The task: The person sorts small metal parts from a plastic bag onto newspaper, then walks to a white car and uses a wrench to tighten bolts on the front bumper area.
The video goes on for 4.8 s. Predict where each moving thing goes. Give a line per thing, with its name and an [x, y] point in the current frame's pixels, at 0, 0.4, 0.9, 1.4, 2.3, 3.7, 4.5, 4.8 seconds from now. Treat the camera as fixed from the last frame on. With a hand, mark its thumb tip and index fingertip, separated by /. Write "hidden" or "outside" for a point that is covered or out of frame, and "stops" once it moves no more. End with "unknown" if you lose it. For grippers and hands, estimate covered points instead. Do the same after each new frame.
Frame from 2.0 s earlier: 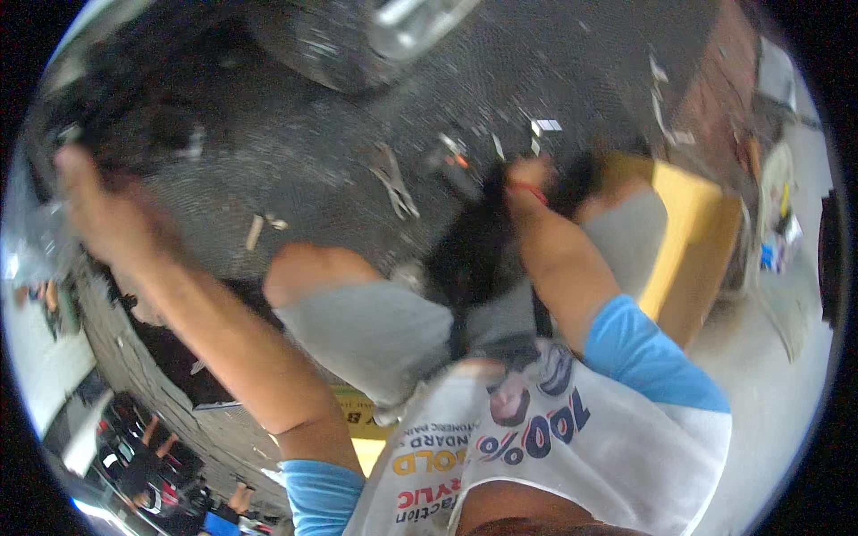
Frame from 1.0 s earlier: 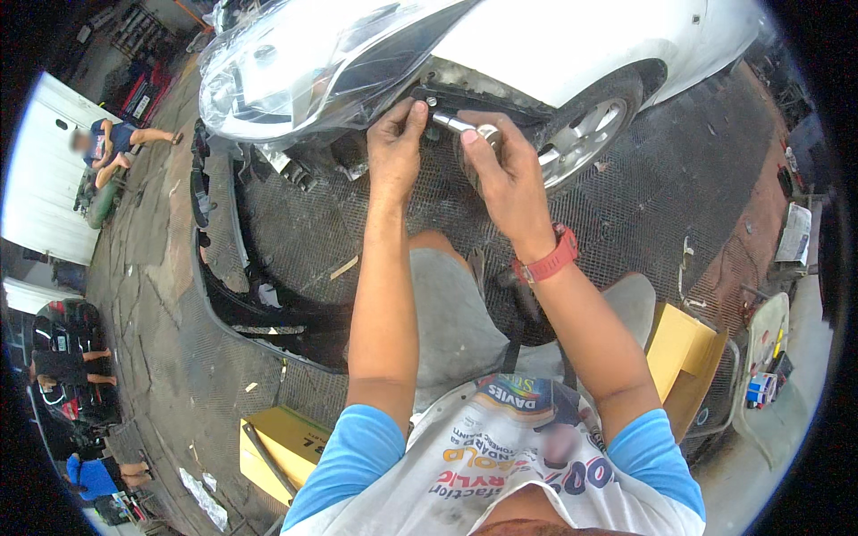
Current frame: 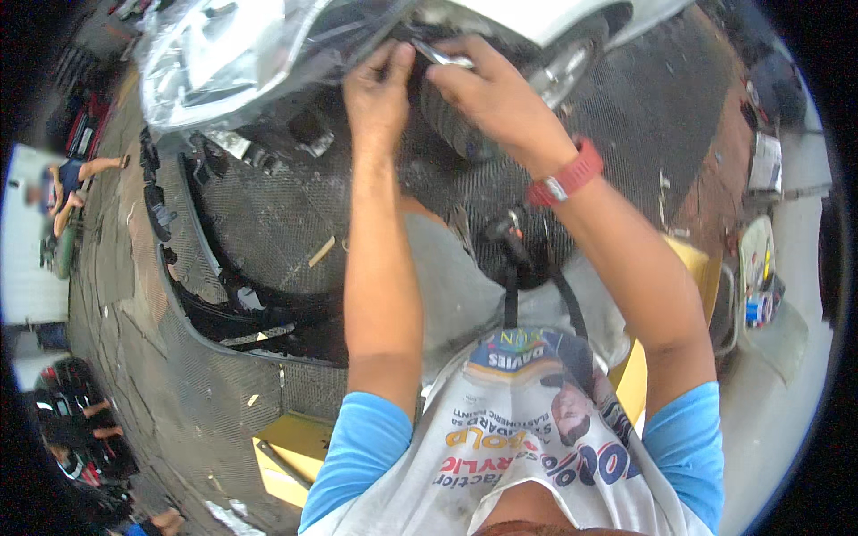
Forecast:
chrome ratchet wrench with socket: [456, 63] [462, 91] [465, 72] [468, 84] [479, 71] [463, 68] [463, 61] [460, 59]
left hand: [406, 49]/[400, 43] [401, 51]/[392, 44] [402, 48]/[403, 69] [423, 43]/[418, 57] [418, 49]/[399, 49] [402, 49]/[397, 49] stops
right hand: [436, 71]/[442, 50] [451, 53]/[441, 68] [429, 69]/[429, 52] [450, 83]/[444, 52] [460, 71]/[457, 44] [426, 62]/[437, 52] [422, 51]/[437, 47] [414, 51]/[433, 45]

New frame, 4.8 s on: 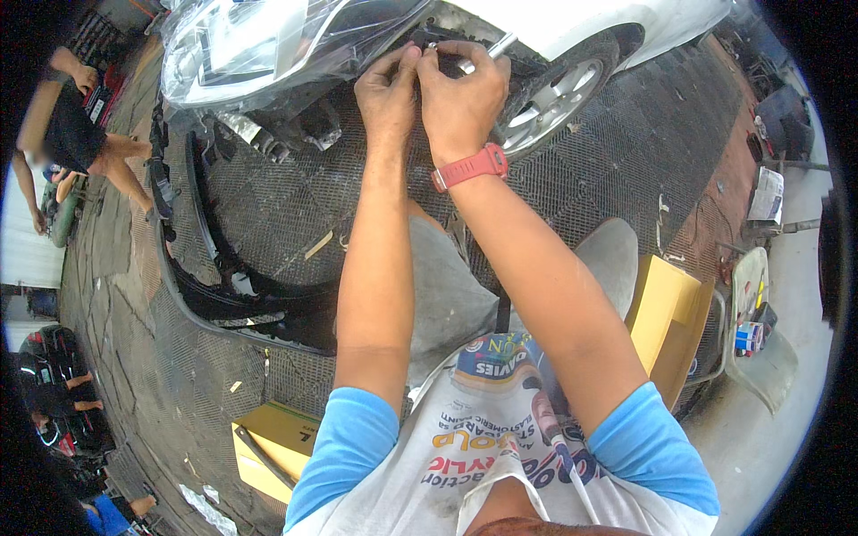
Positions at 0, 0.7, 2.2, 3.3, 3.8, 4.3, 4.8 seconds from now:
chrome ratchet wrench with socket: [472, 64] [469, 65] [539, 247] hidden hidden hidden hidden
small silver bolt: [432, 47] [435, 47] hidden [457, 46] hidden hidden hidden
left hand: [415, 51]/[414, 46] [413, 48]/[415, 42] [467, 188]/[451, 165] [432, 51]/[401, 49] [422, 52]/[392, 38] [429, 49]/[412, 31] [437, 47]/[425, 28]
right hand: [430, 53]/[448, 49] [444, 58]/[447, 47] [533, 246]/[557, 249] [480, 56]/[479, 49] [455, 22]/[455, 16] stops

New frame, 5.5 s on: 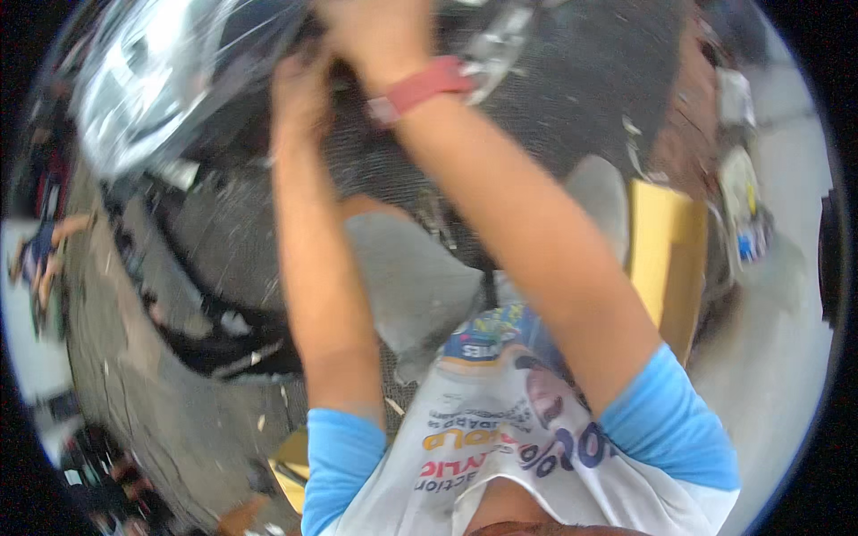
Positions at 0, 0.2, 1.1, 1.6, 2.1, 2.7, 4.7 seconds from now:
small silver bolt: hidden hidden hidden hidden hidden [429, 489] [21, 313]
left hand: [338, 42]/[338, 36] [291, 69]/[289, 58] [346, 146]/[291, 134] [428, 253]/[384, 234] [438, 235]/[403, 223] [428, 507]/[427, 466] unknown
right hand: outside [314, 8]/[321, 7] [505, 195]/[495, 194] [506, 189]/[517, 190] [503, 184]/[504, 181] [446, 497]/[430, 487] [94, 266]/[105, 261]

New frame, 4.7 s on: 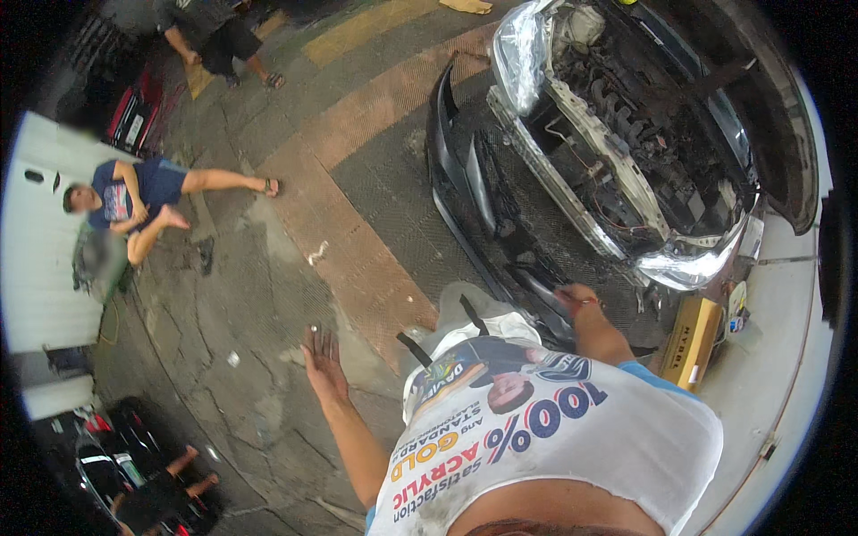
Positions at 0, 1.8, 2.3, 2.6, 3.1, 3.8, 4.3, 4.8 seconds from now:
small silver bolt: [314, 328] outside outside outside outside outside outside outside
left hand: [300, 350]/[309, 332] outside outside outside outside outside outside outside
right hand: [562, 296]/[567, 294] [478, 16]/[477, 18] outside outside outside outside outside outside

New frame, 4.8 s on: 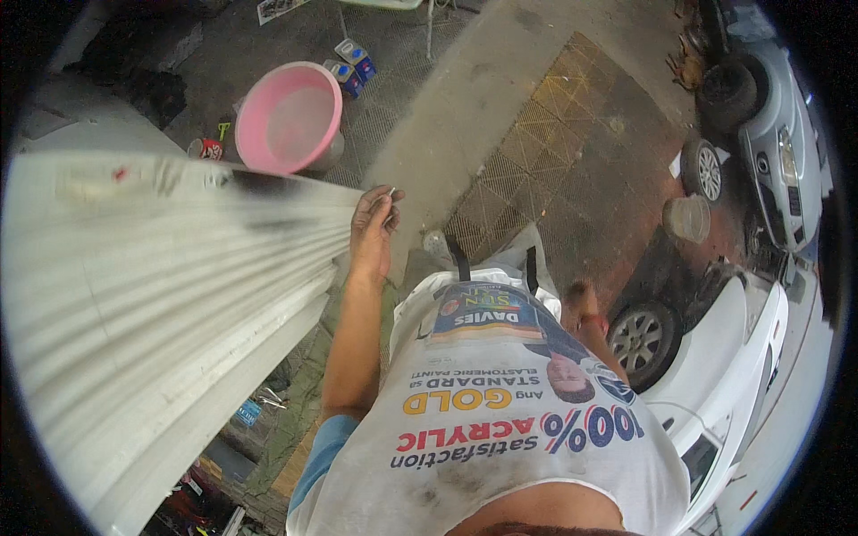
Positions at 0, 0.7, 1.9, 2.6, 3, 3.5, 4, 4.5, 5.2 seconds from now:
small silver bolt: [390, 192] [358, 38] hidden hidden hidden hidden [266, 16] [270, 26] hidden
left hand: [387, 200]/[387, 191] [360, 38]/[353, 39] [239, 2]/[240, 5] outside/[217, 5] [204, 2]/[204, 4] [179, 4]/[179, 10] outside outside outside
right hand: [571, 288]/[571, 287] [561, 62]/[560, 62] outside outside outside outside [265, 16]/[268, 17] [269, 27]/[272, 26] [280, 17]/[284, 20]

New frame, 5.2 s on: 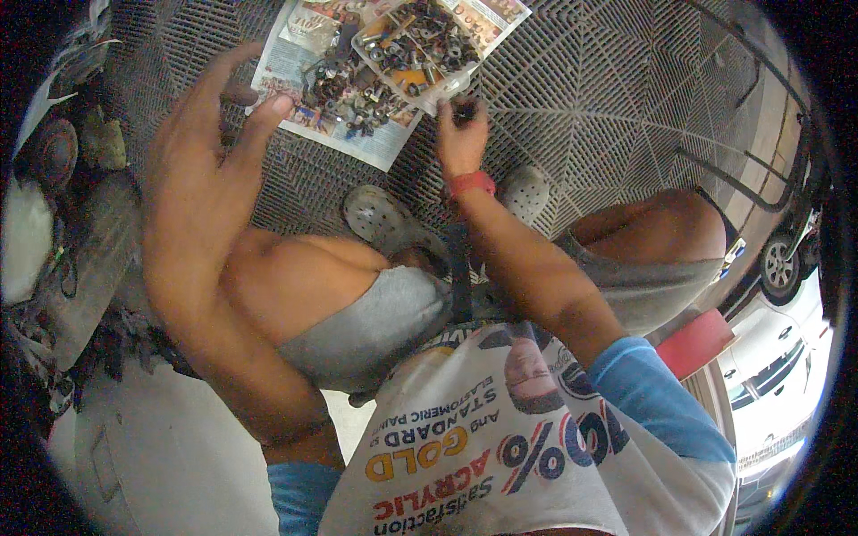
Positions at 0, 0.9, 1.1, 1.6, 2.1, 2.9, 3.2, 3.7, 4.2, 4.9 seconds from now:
left hand: [282, 95]/[257, 50] [255, 129]/[231, 77] [256, 131]/[233, 78] [262, 127]/[236, 75] [268, 123]/[237, 71] [274, 115]/[245, 65] [271, 115]/[243, 67] [272, 118]/[243, 68] [266, 121]/[240, 70] [265, 125]/[235, 78]
right hand: [437, 103]/[453, 101] [416, 101]/[411, 78] [425, 99]/[424, 77] [420, 84]/[424, 59] [439, 49]/[450, 31] [452, 79]/[467, 62] [428, 72]/[451, 55] [407, 61]/[442, 31] [419, 79]/[454, 56] [397, 40]/[428, 8]

